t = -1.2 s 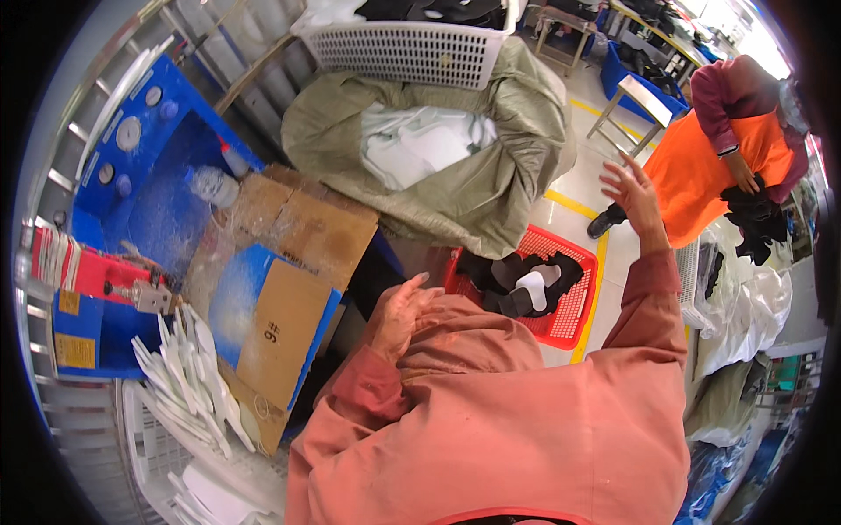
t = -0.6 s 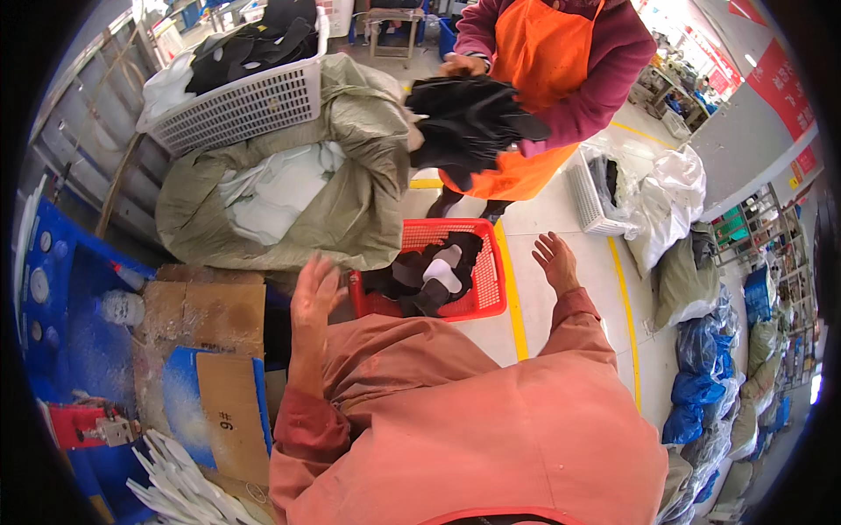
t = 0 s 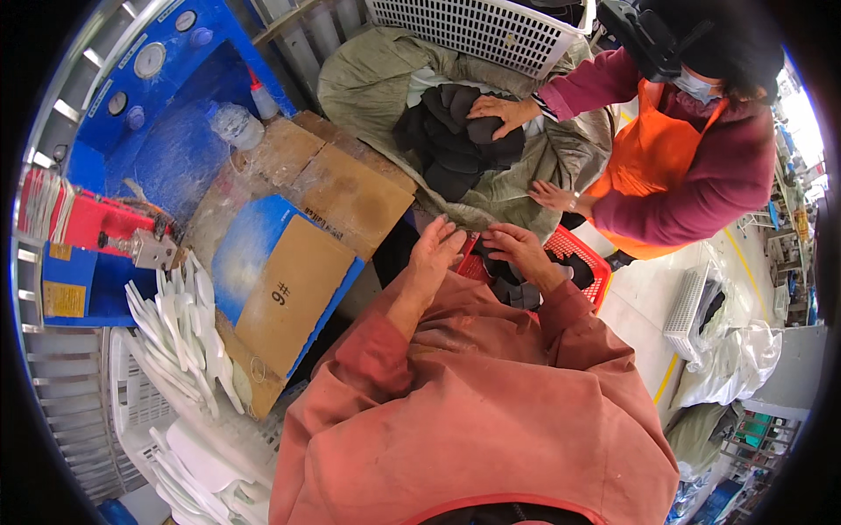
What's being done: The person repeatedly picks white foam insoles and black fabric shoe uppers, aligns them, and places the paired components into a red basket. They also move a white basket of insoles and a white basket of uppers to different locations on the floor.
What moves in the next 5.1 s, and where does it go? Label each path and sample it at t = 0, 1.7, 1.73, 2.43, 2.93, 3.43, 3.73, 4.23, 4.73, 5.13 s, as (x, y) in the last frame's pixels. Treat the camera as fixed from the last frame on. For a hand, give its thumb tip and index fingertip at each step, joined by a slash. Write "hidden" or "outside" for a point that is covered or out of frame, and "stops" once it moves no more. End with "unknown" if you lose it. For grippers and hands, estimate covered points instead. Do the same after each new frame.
stack of black fabric shoe uppers: (457, 136) (500, 159) (501, 160) (484, 163) (481, 175) (447, 142) (375, 115) (371, 135) (370, 139) (393, 149)
left hand: (459, 231)/(443, 215) (484, 151)/(463, 142) (486, 151)/(463, 140) (460, 150)/(438, 147) (466, 152)/(457, 164) (453, 122)/(447, 129) (350, 112)/(357, 123) (320, 109)/(307, 104) (335, 113)/(320, 103) (366, 114)/(351, 94)
right hand: (500, 231)/(491, 226) (538, 160)/(533, 156) (539, 161)/(534, 157) (525, 160)/(530, 159) (525, 159)/(529, 162) (513, 130)/(527, 125) (442, 116)/(469, 96) (439, 138)/(448, 123) (460, 154)/(464, 141) (494, 151)/(495, 142)

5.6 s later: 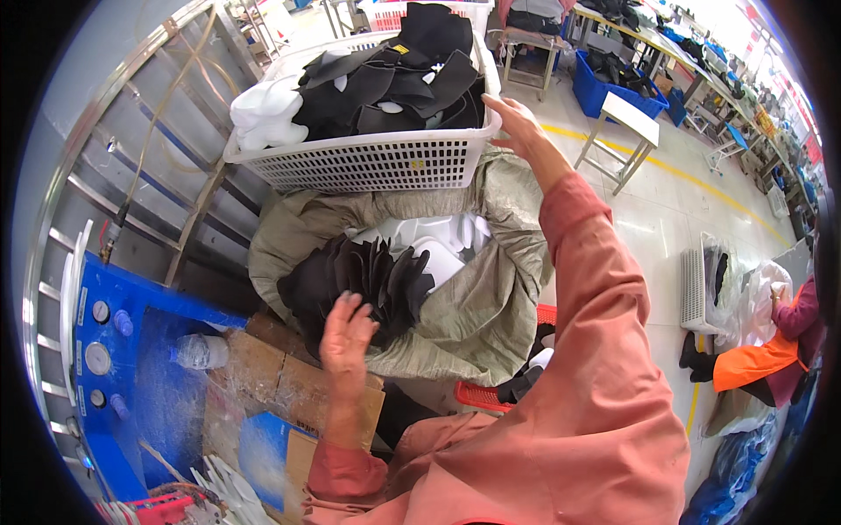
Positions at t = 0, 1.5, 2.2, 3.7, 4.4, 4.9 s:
white basket of black uppers and white foam: (365, 112) (606, 160) (648, 335) (643, 364) (652, 363) (665, 396)
left hand: (364, 321)/(348, 293) (538, 215)/(529, 213) (600, 361)/(588, 351) (575, 385)/(556, 357) (427, 401)/(430, 385) (426, 401)/(421, 383)
right hand: (486, 101)/(498, 103) (649, 294)/(650, 285) (623, 428)/(626, 425) (595, 434)/(594, 433) (620, 423)/(615, 421) (615, 443)/(626, 442)

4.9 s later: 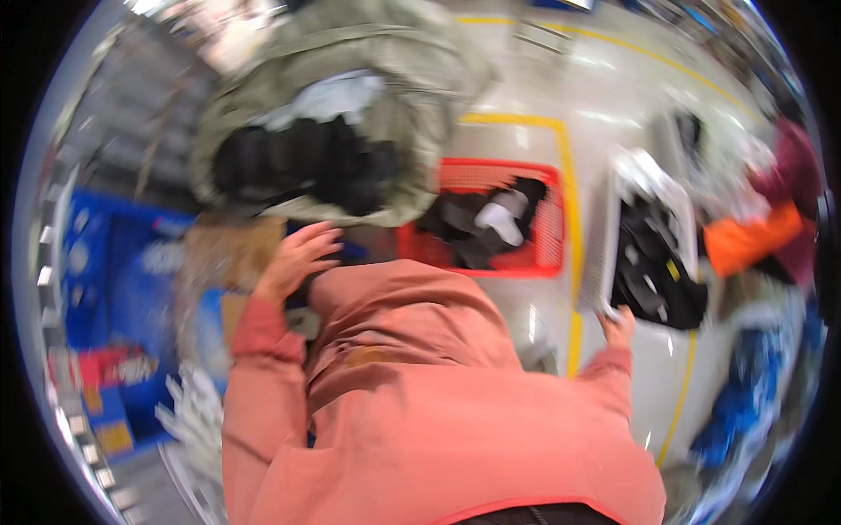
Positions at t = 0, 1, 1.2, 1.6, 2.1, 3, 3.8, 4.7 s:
stack of black fabric shoe uppers: (305, 164) (305, 164) (305, 164) (296, 156) (271, 160) (258, 158) (265, 162) (271, 163)
white basket of black uppers and white foam: (647, 249) (633, 204) stops
left hand: (323, 236)/(328, 225) (246, 248)/(241, 239) (214, 218)/(211, 214) (212, 168)/(206, 176) (212, 175)/(210, 183) (309, 328)/(300, 305) (319, 329)/(318, 309) (318, 341)/(310, 322)
right hand: (598, 313)/(612, 314) (590, 198)/(581, 194) (449, 148)/(443, 144) (400, 149)/(398, 159) (319, 137)/(335, 118) (293, 173)/(286, 137) (299, 158)/(295, 158) (349, 135)/(345, 139)

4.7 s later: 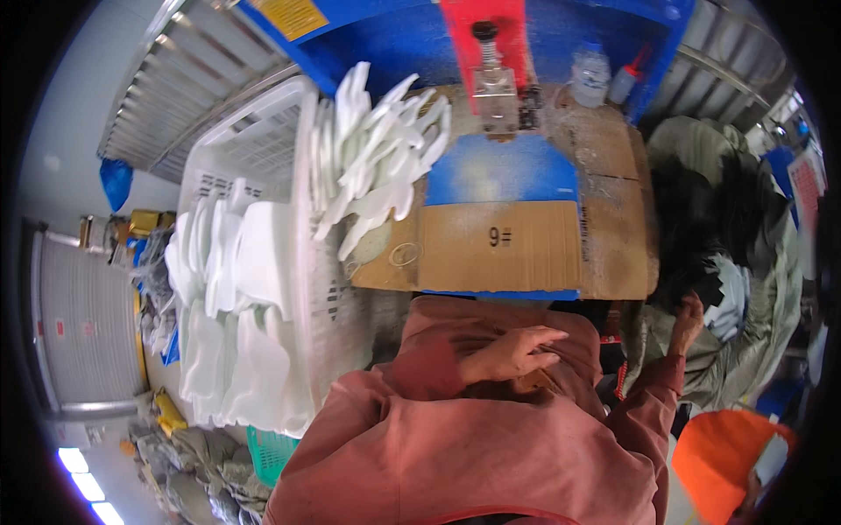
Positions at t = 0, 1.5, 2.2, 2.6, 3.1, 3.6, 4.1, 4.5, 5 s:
left hand: (554, 360)/(563, 335) (521, 359)/(534, 333) (536, 343)/(543, 321) (547, 344)/(555, 324) (566, 361)/(579, 341) (571, 358)/(579, 339) (584, 362)/(588, 344) (588, 362)/(592, 342) (593, 357)/(596, 338)
right hand: (687, 303)/(684, 300) (730, 333)/(730, 318) (702, 301)/(701, 301) (733, 343)/(736, 340) (784, 388)/(787, 382) (753, 365)/(751, 362) (752, 366)/(748, 358) (772, 342)/(770, 349) (783, 284)/(785, 306)

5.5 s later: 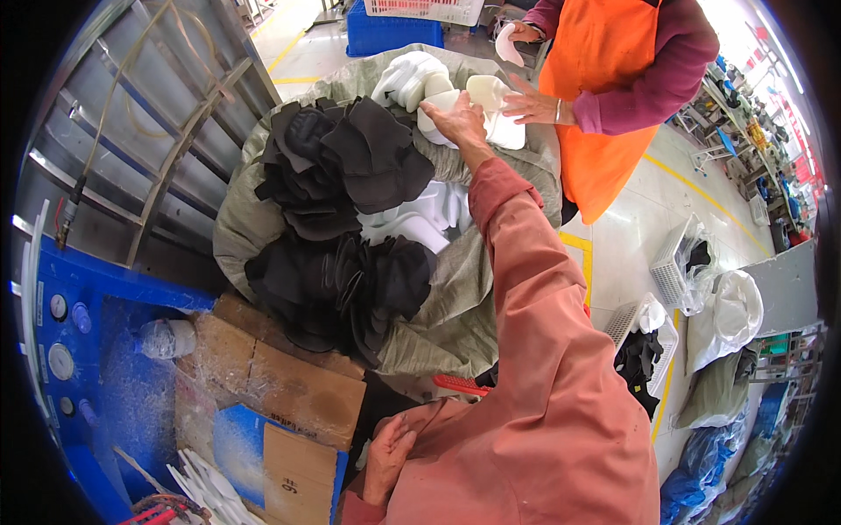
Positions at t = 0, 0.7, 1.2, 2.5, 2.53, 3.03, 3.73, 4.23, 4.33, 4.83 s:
stack of white foam insoles: (443, 115) (452, 121) (445, 115) (423, 94) (423, 95) (417, 102) (329, 333) outside outside (365, 509)
left hand: (412, 436)/(403, 415) (415, 429)/(408, 411) (418, 428)/(410, 410) (418, 420)/(410, 402) (419, 420)/(410, 402) (417, 421)/(408, 403) (409, 521)/(359, 508) outside/(355, 519) outside/(367, 512) outside/(330, 513)
right hand: (424, 106)/(468, 95) (475, 126)/(498, 115) (446, 124)/(482, 110) (412, 72)/(455, 57) (412, 75)/(454, 60) (410, 105)/(446, 80) (388, 365)/(318, 282) outside outside (359, 495)/(339, 481)

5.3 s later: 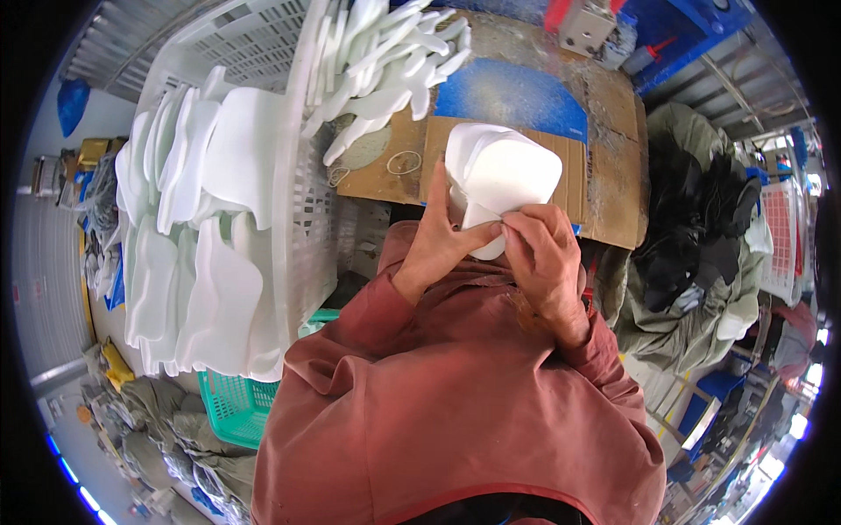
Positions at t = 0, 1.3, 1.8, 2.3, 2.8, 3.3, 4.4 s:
stack of white foam insoles: (499, 181) (442, 177) (409, 163) (320, 159) (267, 191) (376, 205) (388, 184)
thin rubber band: (484, 210) (449, 229) (433, 264) (419, 295) (365, 148) hidden hidden
left hand: (499, 228)/(451, 159) (429, 192)/(428, 164) (368, 180)/(398, 153) (304, 189)/(305, 154) (270, 235)/(271, 194) (336, 236)/(362, 203) (364, 199)/(375, 177)
right hand: (518, 232)/(516, 217) (465, 248)/(467, 248) (454, 233)/(454, 230) (413, 276)/(411, 274) (392, 161)/(388, 147) (430, 100)/(435, 92) (417, 30)/(430, 14)

